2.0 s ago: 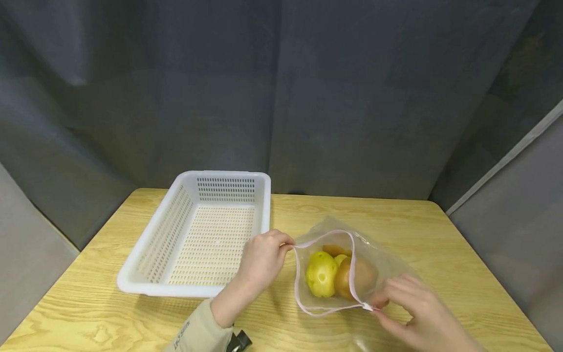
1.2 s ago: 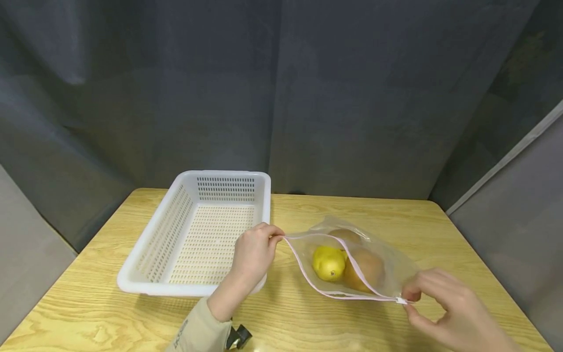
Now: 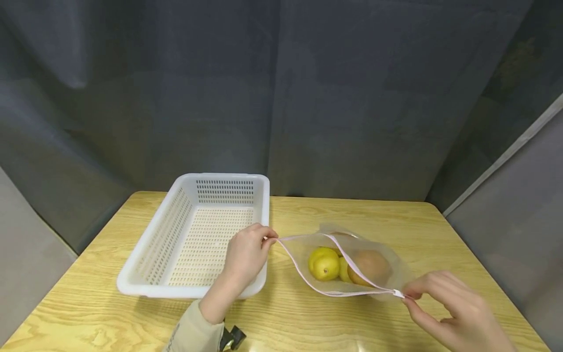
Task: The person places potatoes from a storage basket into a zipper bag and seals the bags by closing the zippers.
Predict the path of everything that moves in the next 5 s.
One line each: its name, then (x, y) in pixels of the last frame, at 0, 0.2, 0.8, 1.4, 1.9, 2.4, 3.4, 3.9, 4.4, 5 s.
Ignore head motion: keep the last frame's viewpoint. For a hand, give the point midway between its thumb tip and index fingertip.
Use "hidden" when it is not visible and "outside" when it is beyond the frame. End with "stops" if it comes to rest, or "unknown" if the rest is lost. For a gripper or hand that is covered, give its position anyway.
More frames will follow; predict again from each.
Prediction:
left hand: (284, 237) (289, 241) (315, 245) (357, 267) (369, 275) (380, 277) (378, 275) (371, 270) (368, 264) (369, 265)
right hand: (409, 296) (407, 291) (401, 286) (395, 284) (393, 284) (390, 284) (393, 282) (400, 277) (403, 276) (393, 277)

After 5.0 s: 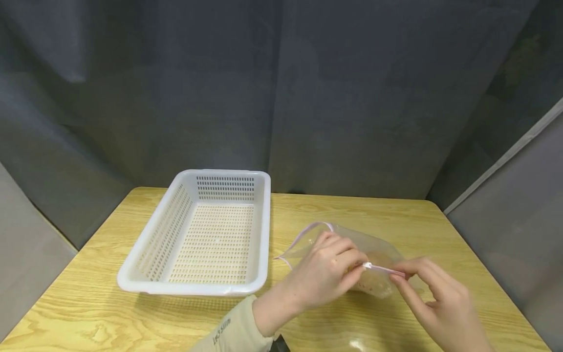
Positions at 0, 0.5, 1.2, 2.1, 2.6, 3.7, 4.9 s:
left hand: (372, 263) (378, 267) (380, 260) (364, 251) (362, 247) (338, 234) (337, 241)
right hand: (397, 275) (397, 273) (410, 263) (426, 264) (428, 265) (439, 262) (434, 266)

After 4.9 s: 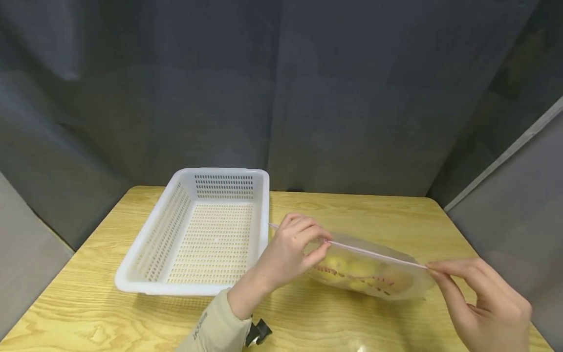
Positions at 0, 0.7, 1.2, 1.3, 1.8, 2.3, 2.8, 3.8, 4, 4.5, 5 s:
translucent pink-zipper bag of potatoes: (359, 264) (360, 265) (360, 266) (360, 266) (361, 264) (360, 266) (361, 267) (365, 271) (368, 271) (370, 270) (371, 265)
left hand: (336, 240) (334, 239) (334, 240) (333, 240) (336, 240) (330, 240) (323, 239) (333, 236) (327, 232) (318, 229) (300, 221)
right hand: (435, 265) (438, 267) (440, 268) (440, 269) (440, 262) (442, 267) (442, 264) (455, 261) (463, 261) (468, 259) (475, 255)

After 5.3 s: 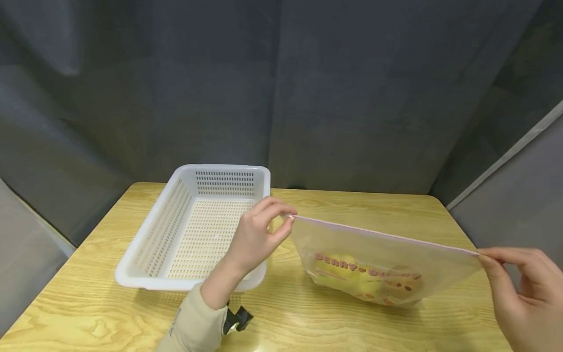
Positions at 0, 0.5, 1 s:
left hand: (301, 216) (303, 211) (310, 192)
right hand: (480, 250) (490, 245) (484, 222)

